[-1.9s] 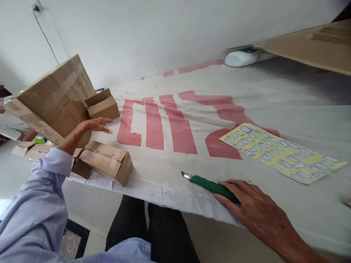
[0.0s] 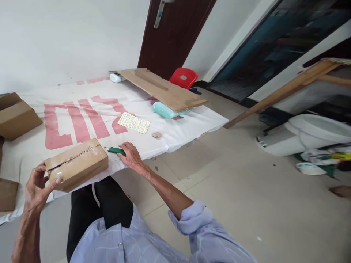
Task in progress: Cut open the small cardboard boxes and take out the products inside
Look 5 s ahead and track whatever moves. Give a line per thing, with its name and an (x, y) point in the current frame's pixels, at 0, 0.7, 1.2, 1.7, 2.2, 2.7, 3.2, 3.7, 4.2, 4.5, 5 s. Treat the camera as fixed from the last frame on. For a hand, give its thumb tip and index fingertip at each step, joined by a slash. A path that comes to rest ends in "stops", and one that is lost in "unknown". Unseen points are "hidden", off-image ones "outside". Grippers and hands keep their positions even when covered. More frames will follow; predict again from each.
small taped cardboard box: (77, 165) (89, 168) (90, 169) (89, 167) (86, 166) (86, 169) (86, 169) (85, 167) (85, 166) (87, 165) (78, 162)
green utility knife: (116, 150) (82, 161) (72, 162) (118, 138) (127, 153) stops
left hand: (63, 181)/(48, 170) (68, 188)/(57, 175) (70, 189)/(58, 176) (68, 187)/(57, 169) (67, 189)/(55, 161) (56, 179)/(56, 162) (69, 179)/(55, 159) (54, 181)/(49, 160) (43, 184)/(42, 166) (42, 191)/(38, 171) (61, 186)/(50, 172)
right hand: (119, 154)/(118, 148) (86, 157)/(89, 159) (70, 161)/(88, 159) (117, 139)/(121, 138) (114, 150)/(110, 148) (96, 184)/(100, 187) (93, 175)/(88, 168) (100, 160)/(100, 164) (98, 165)/(98, 161) (109, 149)/(106, 151) (109, 151)/(106, 150)

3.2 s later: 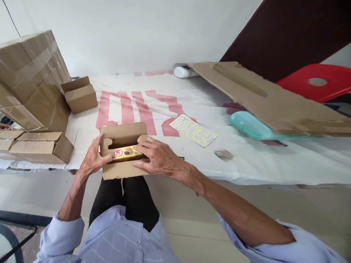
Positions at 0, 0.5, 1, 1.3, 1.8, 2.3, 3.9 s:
small taped cardboard box: (125, 152) (126, 150) (126, 149) (128, 149) (123, 143) (113, 144) (110, 144)
left hand: (113, 154)/(105, 134) (103, 150)/(101, 132) (95, 150)/(94, 135) (91, 154)/(91, 138) (105, 157)/(98, 142) (100, 157)/(90, 142) (95, 158)/(86, 142)
right hand: (134, 160)/(131, 151) (148, 149)/(146, 152) (142, 153)/(143, 149) (159, 142)/(155, 143) (157, 143)/(153, 142) (218, 143)/(224, 137) unknown

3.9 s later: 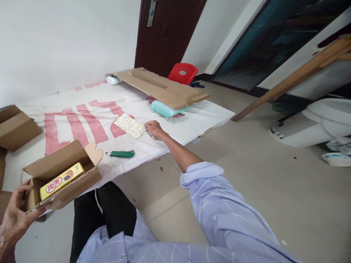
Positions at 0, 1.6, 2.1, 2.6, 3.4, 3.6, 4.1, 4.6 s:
small taped cardboard box: (63, 178) (71, 186) (68, 186) (68, 186) (66, 195) stops
yellow snack box: (62, 182) (62, 182) (62, 182) (67, 193) (25, 158) (7, 147) (33, 154) (33, 154)
left hand: (47, 204)/(31, 189) (55, 215)/(42, 193) (58, 215)/(43, 193) (61, 214)/(47, 192) (8, 195)/outside outside (24, 169)/(22, 151) (24, 169)/(22, 152)

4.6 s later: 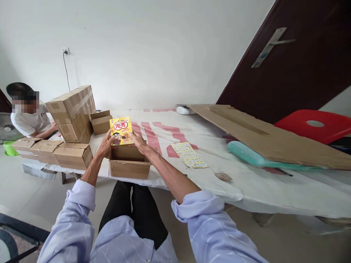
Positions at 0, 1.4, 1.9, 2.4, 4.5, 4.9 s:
small taped cardboard box: (129, 163) (130, 161) (135, 157) (127, 150) (108, 128) (108, 128)
small taped cardboard box: (73, 156) (73, 156) (73, 156) (73, 156) (106, 158) (125, 161)
yellow snack box: (121, 131) (105, 127) (110, 134) (110, 129) hidden hidden
left hand: (118, 135)/(115, 127) (104, 133)/(98, 127) (108, 135)/(105, 133) (98, 141)/(97, 141) (113, 153)/(115, 142) (125, 159)/(125, 141)
right hand: (127, 131)/(124, 130) (142, 149)/(145, 147) (147, 149)/(157, 152) (140, 142)/(146, 145) (173, 168)/(172, 166) (174, 170)/(171, 168)

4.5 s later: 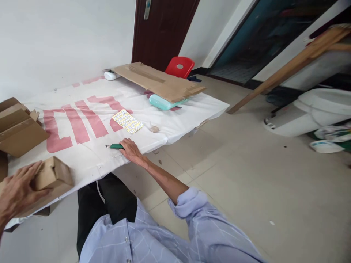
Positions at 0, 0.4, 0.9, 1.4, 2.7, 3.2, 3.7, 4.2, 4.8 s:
small taped cardboard box: (46, 184) (72, 172) (74, 175) (81, 175) (82, 176) (82, 176) (82, 176) (82, 176) (79, 178)
green utility knife: (116, 147) (116, 150) (94, 155) (68, 160) (107, 161) stops
left hand: (44, 183)/(41, 164) (65, 182)/(53, 157) (54, 196)/(40, 175) (58, 199)/(44, 190) (61, 199)/(52, 187) (62, 198)/(53, 186) stops
right hand: (119, 149)/(118, 147) (121, 152)/(118, 150) (99, 153)/(100, 154) (74, 156)/(80, 157) (72, 157)/(70, 159) (68, 164)/(68, 168) (65, 168)/(67, 169) (63, 166)/(66, 170) (82, 182)/(80, 184)

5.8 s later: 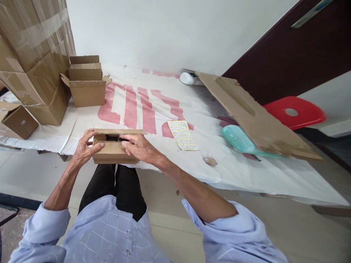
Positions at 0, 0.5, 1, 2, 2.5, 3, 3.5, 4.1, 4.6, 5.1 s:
small taped cardboard box: (117, 146) (123, 149) (123, 146) (124, 148) (119, 138) (116, 131) stops
crumpled wad of tape: (210, 161) (210, 161) (210, 161) (210, 161) (210, 161) (210, 161) (220, 149) (238, 174) (199, 185) (183, 212)
strip of clear tape: hidden hidden hidden (132, 126) (172, 126) (227, 171) (231, 187) (279, 199) (234, 198) (226, 235)
left hand: (105, 144)/(103, 136) (108, 144)/(106, 133) (110, 143)/(105, 130) (108, 145)/(108, 135) (107, 142)/(104, 125) unknown
right hand: (121, 144)/(116, 144) (137, 133)/(134, 130) (134, 130)/(131, 127) (126, 118)/(132, 123) (173, 119)/(170, 125) (231, 163)/(225, 169) (238, 191)/(224, 192) (291, 207)/(274, 204) (249, 203)/(242, 206) (235, 241)/(228, 244)

